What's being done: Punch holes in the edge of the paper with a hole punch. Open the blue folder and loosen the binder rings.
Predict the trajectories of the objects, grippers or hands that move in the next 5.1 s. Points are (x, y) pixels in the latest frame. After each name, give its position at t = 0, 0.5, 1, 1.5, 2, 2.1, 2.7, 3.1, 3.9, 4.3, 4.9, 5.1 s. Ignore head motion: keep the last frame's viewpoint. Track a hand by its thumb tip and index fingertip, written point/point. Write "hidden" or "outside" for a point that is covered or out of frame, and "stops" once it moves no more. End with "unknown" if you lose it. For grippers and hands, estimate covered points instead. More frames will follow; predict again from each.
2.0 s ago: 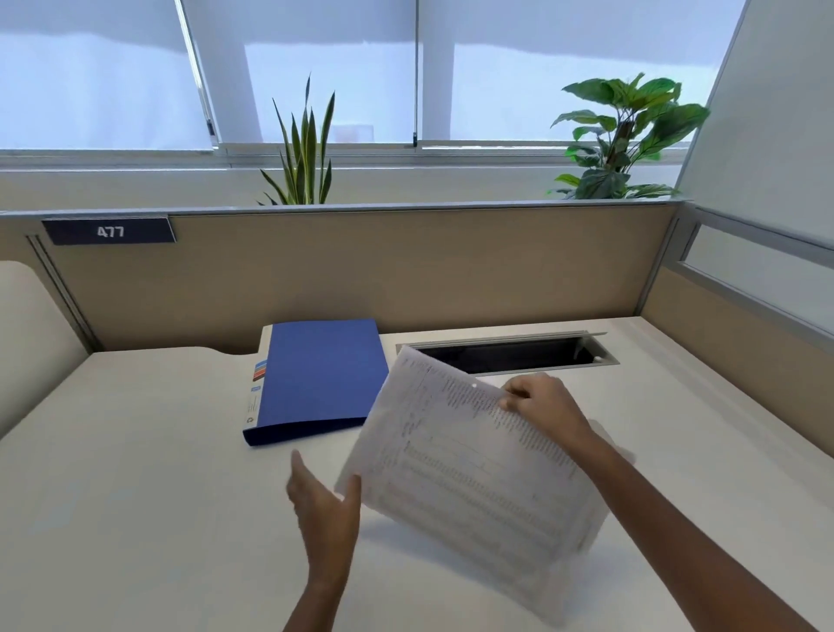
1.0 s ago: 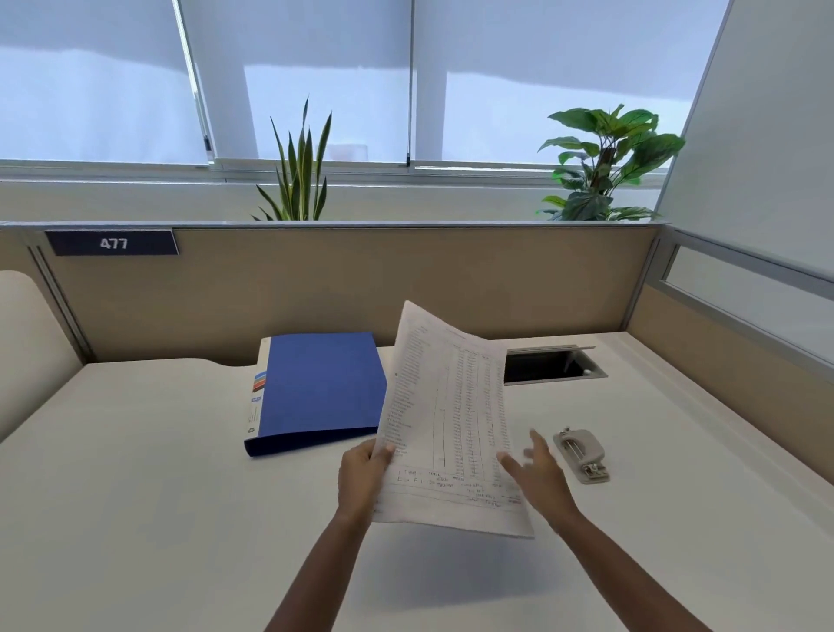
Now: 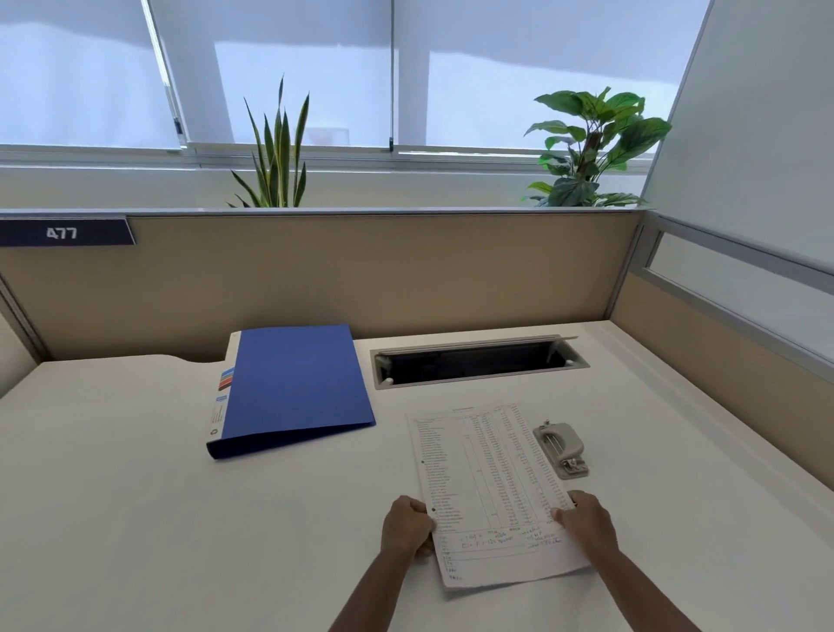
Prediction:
blue ring binder: (291, 387) (291, 387) (291, 387) (284, 382) (283, 389) (282, 392) (303, 452) (312, 505) (315, 513) (309, 506) (294, 502) (283, 502)
left hand: (427, 526)/(425, 516) (336, 503)/(334, 492) (207, 463)/(179, 463) (207, 424)/(206, 431) (206, 435)/(210, 441) (201, 444)/(205, 449) (201, 533)/(217, 536) (211, 544)/(219, 552) (219, 534)/(229, 544) (256, 506)/(238, 492) (381, 508)/(369, 437) (350, 484)/(336, 423)
right hand: (556, 512)/(557, 506) (529, 492)/(527, 476) (384, 444)/(395, 429) (369, 400)/(372, 416) (353, 409)/(370, 422) (352, 414)/(361, 420) (387, 483)/(391, 461) (404, 535)/(403, 512) (402, 544)/(422, 539) (391, 478)/(394, 486) (414, 446)/(386, 465) (372, 490)/(363, 505)

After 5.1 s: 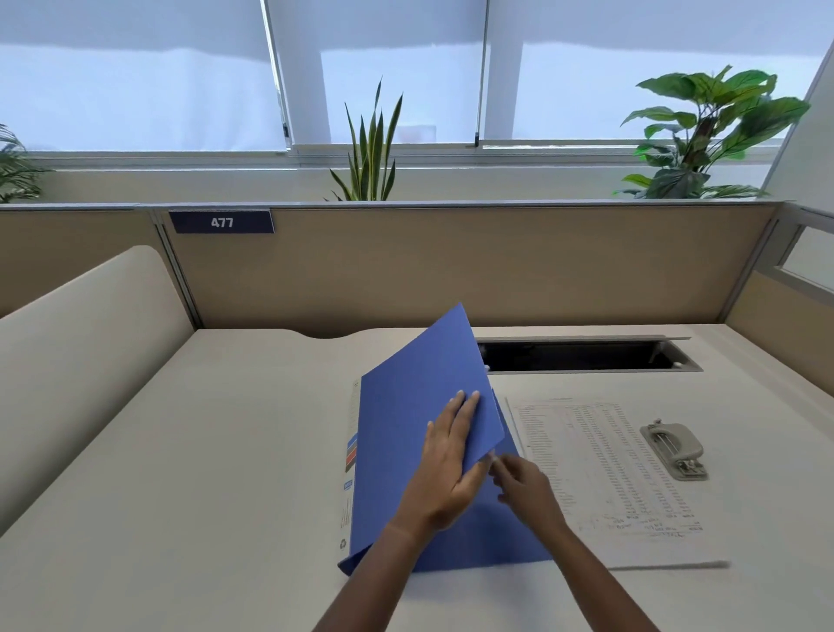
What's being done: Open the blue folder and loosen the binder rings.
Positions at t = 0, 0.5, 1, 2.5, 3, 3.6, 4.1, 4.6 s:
blue ring binder: (424, 456) (382, 473) (344, 475) (335, 475) stops
left hand: (491, 445)/(477, 390) (296, 402)/(277, 373) (174, 501)/(134, 452) (369, 540)/(362, 511) (376, 533)/(368, 500) (379, 479)/(370, 453) (382, 489)/(368, 458) (374, 491)/(364, 461)
right hand: (492, 459)/(483, 472) (429, 547)/(433, 488) (429, 543)/(433, 486) (386, 488)/(380, 484) (389, 470)/(383, 463) (376, 464)/(371, 460) (388, 464)/(379, 460) (390, 442)/(380, 431)

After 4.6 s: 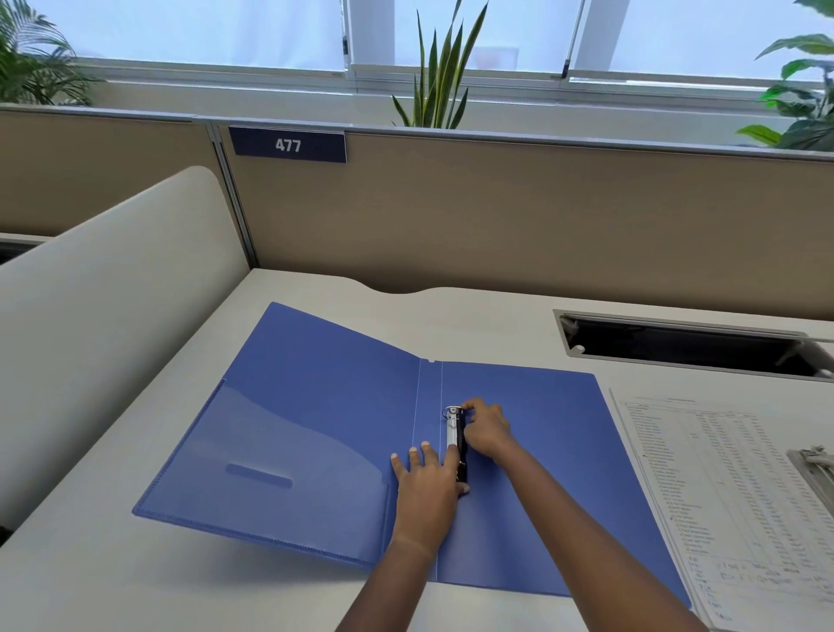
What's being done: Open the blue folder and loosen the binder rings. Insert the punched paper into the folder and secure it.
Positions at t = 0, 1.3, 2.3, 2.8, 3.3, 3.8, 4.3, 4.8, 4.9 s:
stack of printed papers: (736, 506) (736, 506) (736, 506) (736, 506) (736, 506) (736, 506) (744, 514) (746, 511) (754, 502)
left hand: (458, 483)/(444, 445) (438, 455)/(428, 463) (441, 456)/(432, 463) (468, 460)/(452, 446) (669, 618)/(654, 563) outside/(701, 628) outside/(708, 604) outside/(709, 609) (703, 578)/(705, 555)
right hand: (477, 428)/(462, 411) (457, 460)/(455, 458) (468, 473)/(468, 470) (526, 500)/(519, 494) (741, 553)/(726, 542) outside outside outside outside

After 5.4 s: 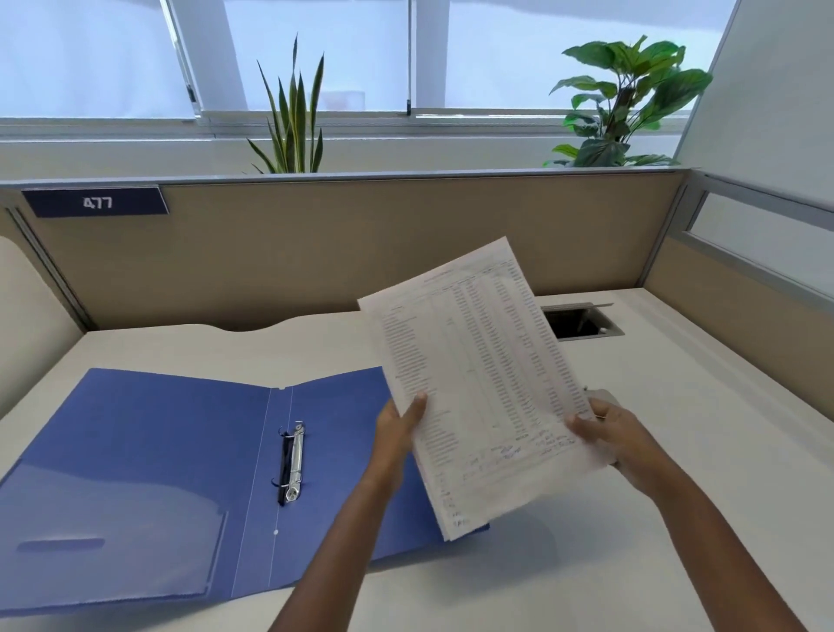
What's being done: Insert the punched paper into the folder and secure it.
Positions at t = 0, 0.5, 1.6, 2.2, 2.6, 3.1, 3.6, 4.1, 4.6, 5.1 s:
stack of printed papers: (480, 384) (404, 392) (385, 419) (366, 442) (365, 440) (364, 440) (373, 433) (362, 434) stops
left hand: (423, 392)/(431, 387) (345, 384)/(344, 378) (272, 411)/(285, 406) (285, 425)/(290, 431) (289, 425)/(293, 428) (289, 426)/(288, 432) (301, 427)/(294, 420) (292, 461)/(278, 451) (292, 476)/(293, 472) (298, 479)/(299, 475)
right hand: (563, 420)/(551, 406) (447, 419)/(452, 392) (437, 444)/(431, 432) (412, 459)/(407, 445) (412, 452)/(407, 439) (407, 441)/(400, 429) (413, 434)/(405, 423) (398, 426)/(390, 419) (397, 424)/(391, 420) (397, 412)/(391, 404)

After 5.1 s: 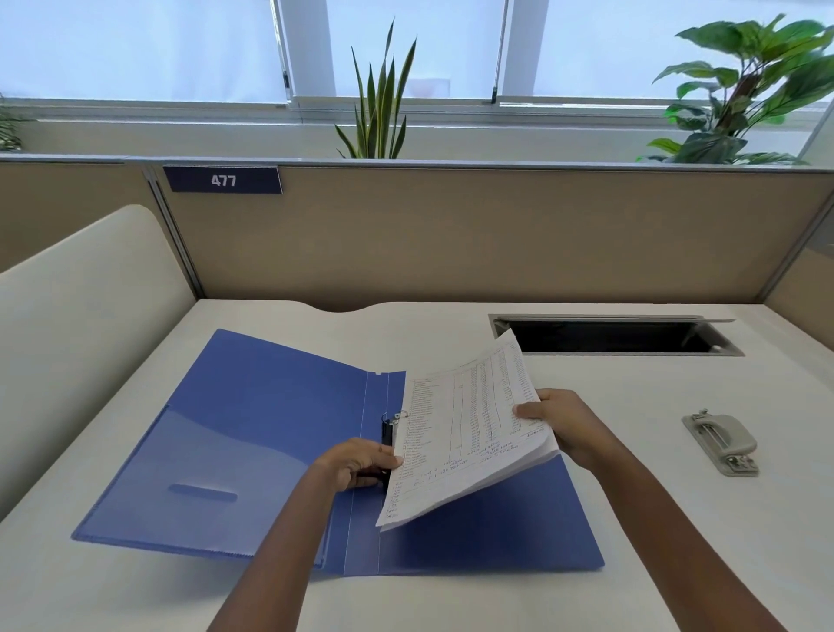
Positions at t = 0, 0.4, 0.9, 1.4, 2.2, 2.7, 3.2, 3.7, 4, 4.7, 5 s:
stack of printed papers: (465, 430) (464, 431) (467, 425) (476, 447) (476, 465) stops
left hand: (402, 465)/(403, 461) (401, 465)/(404, 459) (404, 473)/(402, 464) (403, 483)/(404, 468) (413, 462)/(384, 472) (411, 459)/(382, 468) (407, 459)/(384, 459) (389, 479)/(391, 485) (396, 475)/(395, 483) (408, 456)/(401, 441) (435, 518)/(413, 491)
right hand: (513, 413)/(504, 404) (510, 408)/(503, 401) (510, 403)/(503, 395) (530, 434)/(526, 425) (532, 481)/(555, 451) (430, 492)/(444, 454) stops

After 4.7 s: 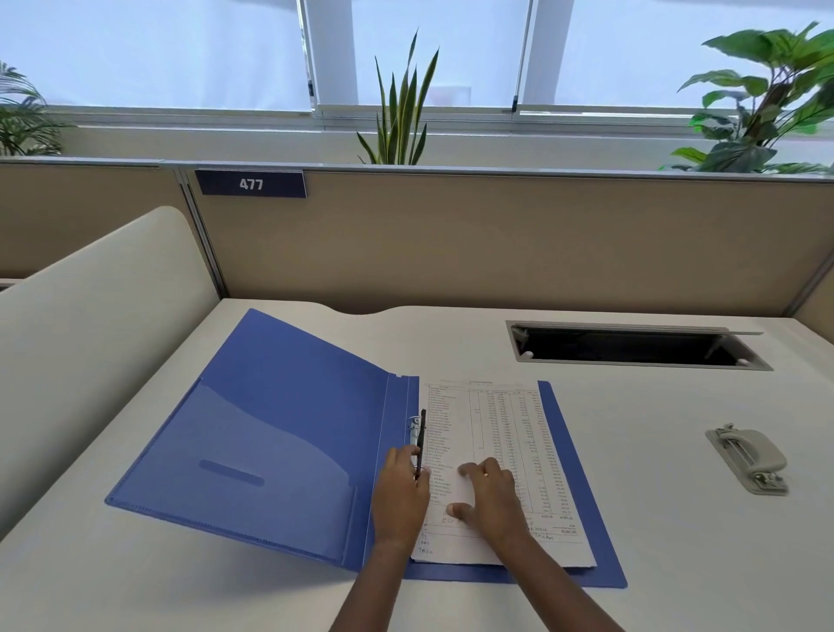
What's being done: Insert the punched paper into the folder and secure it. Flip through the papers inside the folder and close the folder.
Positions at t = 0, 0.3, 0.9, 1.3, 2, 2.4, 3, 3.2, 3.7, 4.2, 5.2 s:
stack of printed papers: (495, 466) (495, 466) (495, 466) (495, 466) (495, 466) (495, 466) (495, 466) (495, 466) (495, 466) (495, 466) (513, 466)
left hand: (424, 458)/(417, 444) (450, 522)/(428, 494) (414, 470)/(424, 452) (412, 479)/(422, 459) (414, 480)/(419, 463) (414, 484)/(418, 458) (427, 480)/(432, 453) (430, 479)/(432, 451) (445, 476)/(449, 442) (458, 573)/(452, 505) (449, 443)/(464, 453)
right hand: (444, 498)/(459, 459) (443, 497)/(458, 459) (421, 478)/(423, 443) (421, 468)/(429, 441) (411, 521)/(435, 498) (417, 481)/(437, 468) (538, 519)/(590, 509) (543, 524)/(596, 507) (608, 511)/(613, 498) (605, 526)/(610, 510) (525, 487)/(531, 480)

